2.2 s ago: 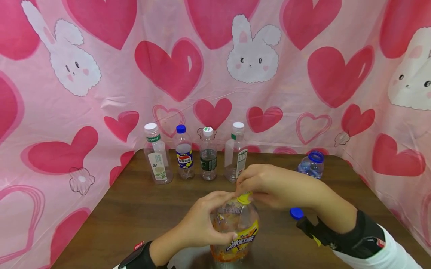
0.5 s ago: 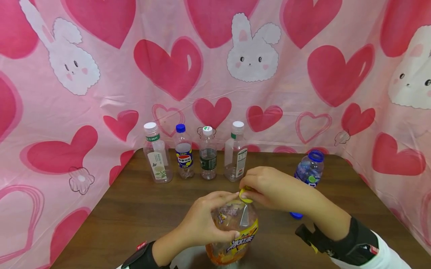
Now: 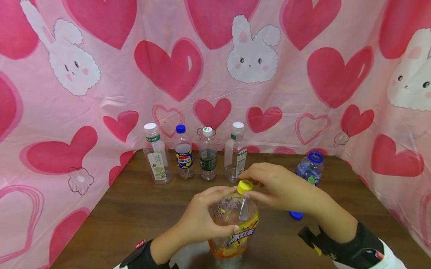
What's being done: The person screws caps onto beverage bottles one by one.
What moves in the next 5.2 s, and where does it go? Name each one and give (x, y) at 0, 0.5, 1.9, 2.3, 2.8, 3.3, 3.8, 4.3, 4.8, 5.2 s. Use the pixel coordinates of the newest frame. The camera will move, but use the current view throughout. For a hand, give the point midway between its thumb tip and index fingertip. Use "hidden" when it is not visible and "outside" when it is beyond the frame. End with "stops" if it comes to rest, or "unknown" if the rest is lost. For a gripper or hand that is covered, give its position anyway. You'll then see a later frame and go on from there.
iced tea bottle with yellow label: (234, 223) (222, 212) (254, 179) (266, 172) (266, 168) stops
yellow bottle cap: (245, 187) (228, 175) (262, 150) (273, 143) stops
blue wide-mouth drink bottle: (308, 175) (308, 175) (308, 175) (308, 175) (308, 175) (308, 175) (308, 175) (308, 175) (299, 180) (292, 178)
left hand: (236, 209) (221, 197) (259, 166) (271, 157) (270, 157) (272, 157) (294, 173) (307, 169) (307, 169) (298, 165)
right hand: (240, 191) (247, 212) (244, 261) (244, 261) (244, 260) (246, 259) (248, 262) (245, 260) (245, 259) (250, 264)

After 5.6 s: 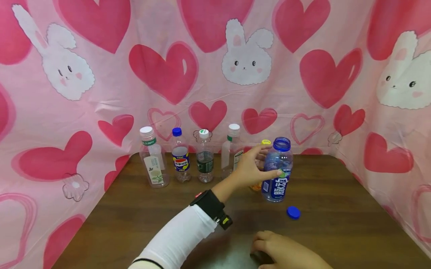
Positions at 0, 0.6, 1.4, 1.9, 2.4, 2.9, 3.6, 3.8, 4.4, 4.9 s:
blue wide-mouth drink bottle: (277, 173) (229, 223) (227, 240) (226, 241) (227, 241) (229, 240) (231, 237) stops
wide blue bottle cap: (294, 212) (294, 212) (292, 211) (291, 211) (291, 212) (283, 198) (242, 201) (240, 204) (242, 199) (242, 198)
left hand: (275, 160) (226, 208) (223, 228) (222, 230) (223, 230) (225, 229) (229, 225) (229, 224) (232, 218) (233, 218)
right hand: (251, 266) (253, 266) (265, 224) (286, 215) (288, 217) (276, 203) (235, 211) (235, 213) (233, 204) (233, 205)

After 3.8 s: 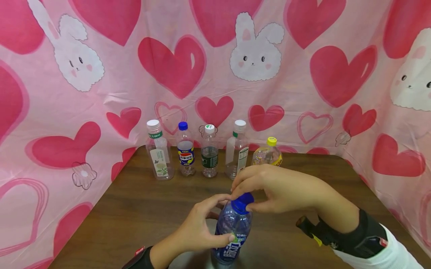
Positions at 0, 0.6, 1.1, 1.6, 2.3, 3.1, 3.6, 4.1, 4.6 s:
blue wide-mouth drink bottle: (233, 232) (234, 230) (236, 230) (235, 230) (235, 232) (233, 228) (234, 226) (226, 214) (222, 210)
wide blue bottle cap: (244, 200) (246, 195) (246, 194) (245, 196) (244, 197) (241, 190) (246, 191) (233, 181) (229, 177)
left hand: (232, 220) (235, 213) (236, 213) (235, 214) (235, 216) (237, 209) (238, 208) (227, 198) (223, 194)
right hand: (238, 209) (236, 199) (236, 200) (236, 202) (242, 205) (234, 194) (236, 195) (243, 206) (239, 257)

